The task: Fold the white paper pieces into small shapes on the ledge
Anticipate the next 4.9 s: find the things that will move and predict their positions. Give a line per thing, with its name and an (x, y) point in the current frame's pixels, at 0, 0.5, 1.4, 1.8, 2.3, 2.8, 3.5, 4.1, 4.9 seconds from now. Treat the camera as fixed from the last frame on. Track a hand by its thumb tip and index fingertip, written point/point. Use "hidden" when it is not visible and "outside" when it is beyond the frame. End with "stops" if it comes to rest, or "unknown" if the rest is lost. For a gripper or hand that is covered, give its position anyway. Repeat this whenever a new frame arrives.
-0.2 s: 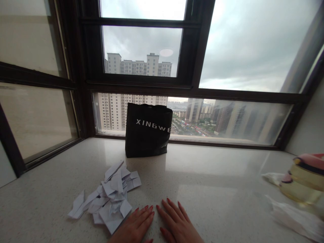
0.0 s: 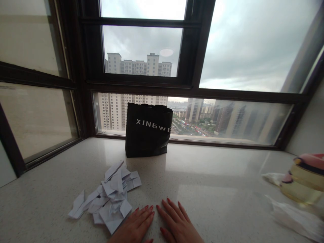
pile of folded white paper pieces: (110, 197) (110, 197) (110, 197) (110, 197) (110, 197) (110, 197) (112, 196) (140, 227) (140, 227)
long folded white paper piece: hidden hidden hidden hidden hidden hidden hidden (150, 208) (157, 204)
left hand: (149, 240)/(156, 216) (150, 240)/(156, 215) (150, 241)/(155, 216) (150, 241)/(158, 215) (150, 242)/(156, 216) (149, 241)/(158, 215) (118, 183)/(116, 175) (111, 195)/(104, 184) (149, 198)/(148, 182)
right hand: (161, 231)/(155, 208) (161, 231)/(155, 208) (160, 231)/(155, 208) (161, 230)/(155, 208) (160, 231)/(155, 208) (160, 231)/(155, 208) (160, 232)/(155, 210) (166, 217)/(164, 203) (169, 220)/(165, 200)

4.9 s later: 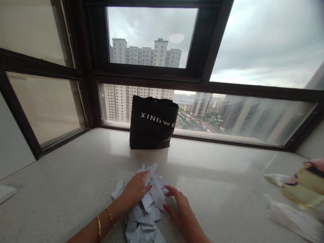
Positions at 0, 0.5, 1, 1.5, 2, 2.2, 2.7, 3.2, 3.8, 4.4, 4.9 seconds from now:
long folded white paper piece: (157, 192) (158, 186) (159, 195) (157, 202) (168, 204) (177, 183) (173, 194) (178, 201) (174, 201) (179, 200) (177, 203)
left hand: (151, 186)/(150, 173) (140, 168)/(142, 160) (145, 185)/(150, 176) (154, 199)/(157, 192) (160, 214)/(170, 206) (150, 190)/(157, 178) (146, 171)/(139, 173) (174, 205)/(173, 200) (167, 209)/(175, 189) (174, 206)/(167, 200) (166, 214)/(179, 191)
right hand: (168, 206)/(165, 189) (167, 202)/(165, 186) (174, 201)/(163, 195) (167, 208)/(161, 196) (170, 205)/(172, 209) (184, 191)/(183, 193) (180, 199)/(181, 201) (177, 201)/(174, 205) (176, 213)/(172, 199) (178, 211)/(179, 203) (184, 199)/(183, 207)

